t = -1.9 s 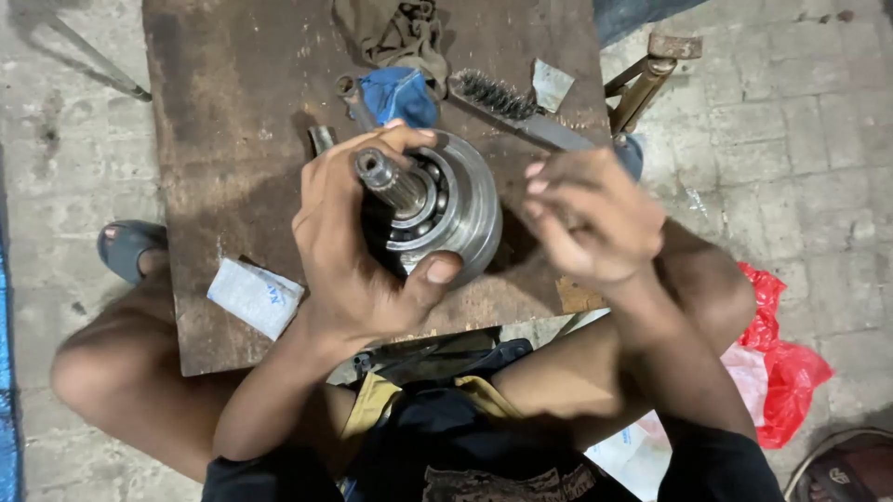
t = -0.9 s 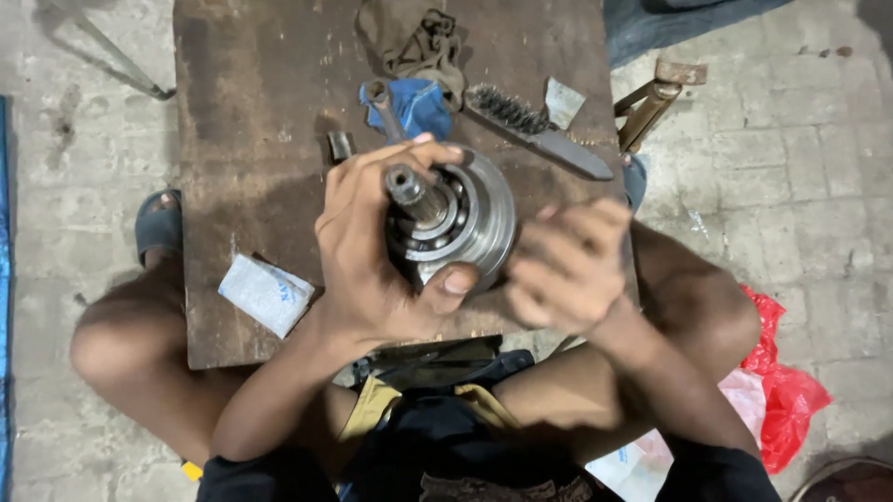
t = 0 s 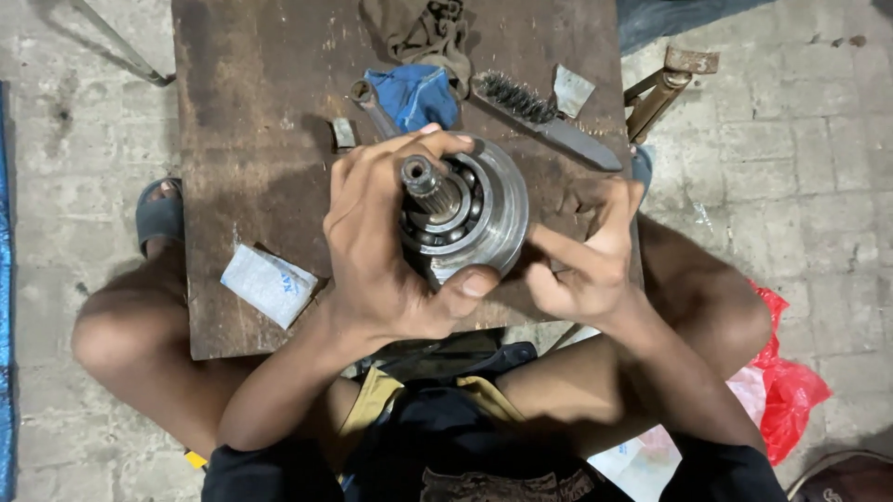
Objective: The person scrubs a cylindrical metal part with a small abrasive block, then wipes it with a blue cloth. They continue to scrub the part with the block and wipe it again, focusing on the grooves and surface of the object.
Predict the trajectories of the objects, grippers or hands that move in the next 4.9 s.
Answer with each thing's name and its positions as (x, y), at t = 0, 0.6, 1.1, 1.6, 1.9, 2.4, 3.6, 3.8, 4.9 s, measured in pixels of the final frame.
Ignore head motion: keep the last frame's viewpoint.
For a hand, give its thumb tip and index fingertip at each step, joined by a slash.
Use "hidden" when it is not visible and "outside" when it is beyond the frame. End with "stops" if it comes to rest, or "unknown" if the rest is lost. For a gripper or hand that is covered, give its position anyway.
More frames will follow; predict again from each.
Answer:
steel crankshaft with ball bearing: (459, 211) (453, 211) (457, 213) (455, 211) (445, 207) (445, 217) (444, 224) (442, 223) (439, 212)
left hand: (494, 278)/(451, 150) (494, 265)/(443, 166) (495, 269)/(447, 159) (483, 244)/(442, 172) (474, 234)/(435, 166) (454, 219)/(439, 192) (426, 215)/(425, 200) (429, 214)/(428, 197) (431, 204)/(421, 173)
right hand: (533, 265)/(521, 220) (527, 275)/(519, 247) (539, 266)/(519, 231) (537, 263)/(515, 228) (520, 285)/(499, 255) (534, 262)/(500, 222) (508, 297)/(475, 272) (518, 289)/(480, 250) (515, 280)/(478, 249)

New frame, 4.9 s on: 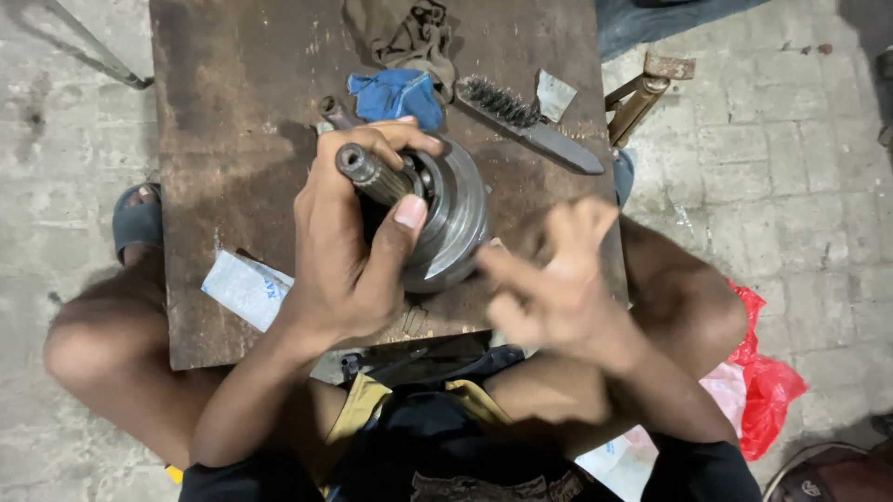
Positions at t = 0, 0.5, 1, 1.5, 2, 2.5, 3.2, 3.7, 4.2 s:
steel crankshaft with ball bearing: (423, 209) (419, 199) (421, 200) (410, 186) (406, 187) (422, 198) (424, 205) (420, 212) (427, 213)
small dark abrasive piece: hidden hidden hidden (461, 242) (453, 247) (488, 199) (469, 258) hidden hidden
left hand: (414, 200)/(404, 168) (432, 249)/(404, 153) (466, 256)/(400, 142) (439, 224)/(376, 124) (437, 226)/(366, 122) (465, 246)/(392, 144) (459, 266)/(403, 159) (442, 278)/(392, 172) (450, 277)/(402, 176)
right hand: (502, 277)/(465, 246) (508, 256)/(478, 215) (515, 258)/(491, 221) (507, 277)/(469, 232) (485, 273)/(449, 236) (515, 243)/(482, 192) (511, 296)/(470, 259) (483, 297)/(462, 274) (510, 261)/(489, 234)

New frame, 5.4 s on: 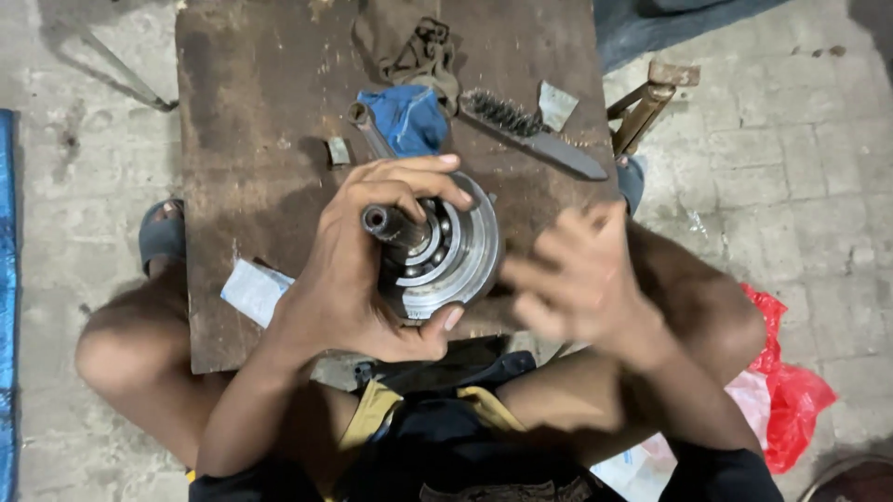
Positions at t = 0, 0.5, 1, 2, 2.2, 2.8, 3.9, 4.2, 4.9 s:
steel crankshaft with ball bearing: (434, 247) (436, 250) (434, 246) (432, 225) (428, 221) (423, 206) (420, 206) stops
left hand: (456, 315)/(422, 222) (455, 320)/(421, 229) (460, 316)/(421, 225) (469, 280)/(417, 189) (464, 272)/(411, 177) (467, 251)/(401, 168) (468, 240)/(403, 148) (462, 230)/(392, 162) (455, 226)/(385, 151)
right hand: (527, 276)/(514, 270) (506, 310)/(483, 300) (488, 327)/(469, 312) (492, 295)/(482, 272) (523, 262)/(500, 231) (489, 283)/(485, 263) (484, 277)/(478, 262) (499, 278)/(479, 251) (452, 321)/(428, 302)

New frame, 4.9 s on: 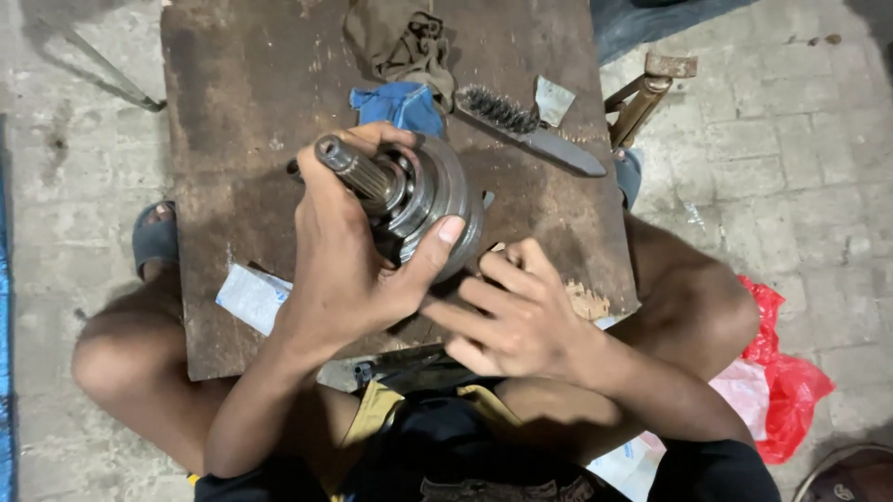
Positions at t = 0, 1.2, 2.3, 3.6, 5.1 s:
steel crankshaft with ball bearing: (412, 201) (422, 205) (430, 224) (421, 219) (421, 214)
left hand: (450, 224)/(379, 148) (467, 242)/(402, 164) (477, 250)/(412, 189) (469, 247)/(404, 182) (465, 246)/(395, 173)
right hand: (450, 319)/(426, 300) (452, 303)/(475, 307) (515, 256)/(505, 229) (475, 307)/(482, 264) (489, 278)/(483, 235)

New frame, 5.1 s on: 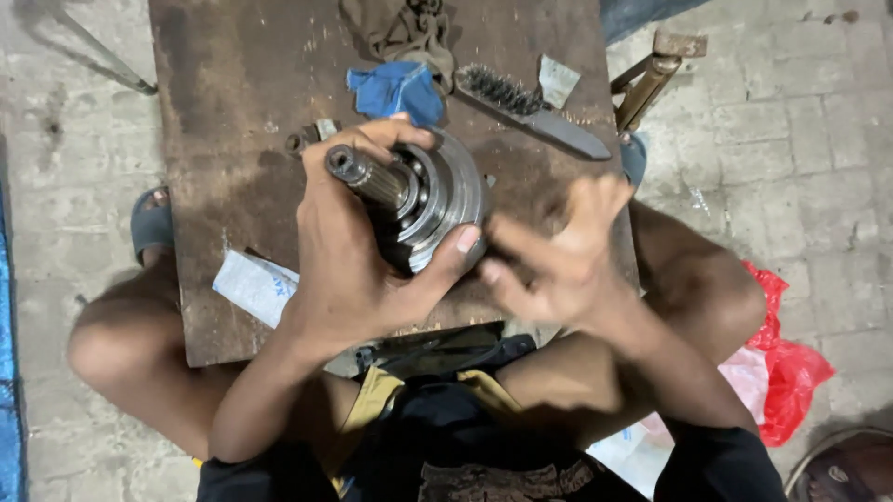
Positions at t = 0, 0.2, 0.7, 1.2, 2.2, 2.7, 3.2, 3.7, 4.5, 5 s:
steel crankshaft with ball bearing: (419, 198) (423, 202) (411, 192) (416, 194) (393, 194) (397, 202) (394, 222) (397, 235) (397, 236) (401, 251)
left hand: (464, 232)/(391, 154) (464, 238)/(395, 162) (449, 232)/(373, 142) (460, 249)/(392, 154) (403, 245)/(352, 146) (400, 264)/(354, 162) (351, 176)/(346, 190) (357, 206)/(353, 208) (359, 210)/(357, 219) (392, 256)/(371, 265)
right hand: (489, 264)/(483, 220) (478, 296)/(471, 252) (466, 308)/(458, 236) (480, 291)/(474, 219) (463, 239)/(463, 171) (465, 254)/(463, 182) (459, 273)/(449, 208) (464, 289)/(450, 224) (458, 293)/(451, 252) (493, 269)/(482, 263)

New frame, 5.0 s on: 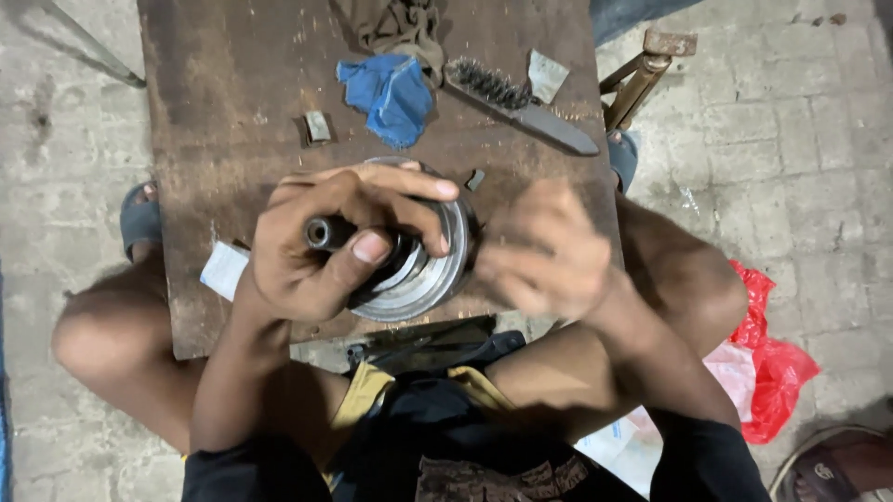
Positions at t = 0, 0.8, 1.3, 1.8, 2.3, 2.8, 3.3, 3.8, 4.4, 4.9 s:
steel crankshaft with ball bearing: (395, 245) (406, 245) (409, 245) (418, 248) (407, 235) (406, 237) (405, 238) (400, 234) (401, 237) (409, 240)
small dark abrasive piece: hidden hidden hidden (547, 164) (474, 213) (465, 266) hidden hidden hidden hidden
left hand: (386, 250)/(365, 259) (402, 248)/(372, 264) (404, 249)/(374, 265) (400, 253)/(369, 265) (384, 230)/(367, 241) (378, 221)/(365, 235) (389, 230)/(378, 244) (386, 214)/(387, 229) (385, 206)/(380, 218) (401, 213)/(392, 229)
right hand: (487, 266)/(477, 260) (492, 275)/(473, 271) (488, 274)/(483, 274) (551, 173)/(548, 163) (488, 233)/(481, 215) (474, 277)/(471, 267) (478, 298)/(467, 271) (468, 305)/(462, 270) (481, 246)/(473, 234) (497, 233)/(503, 194)

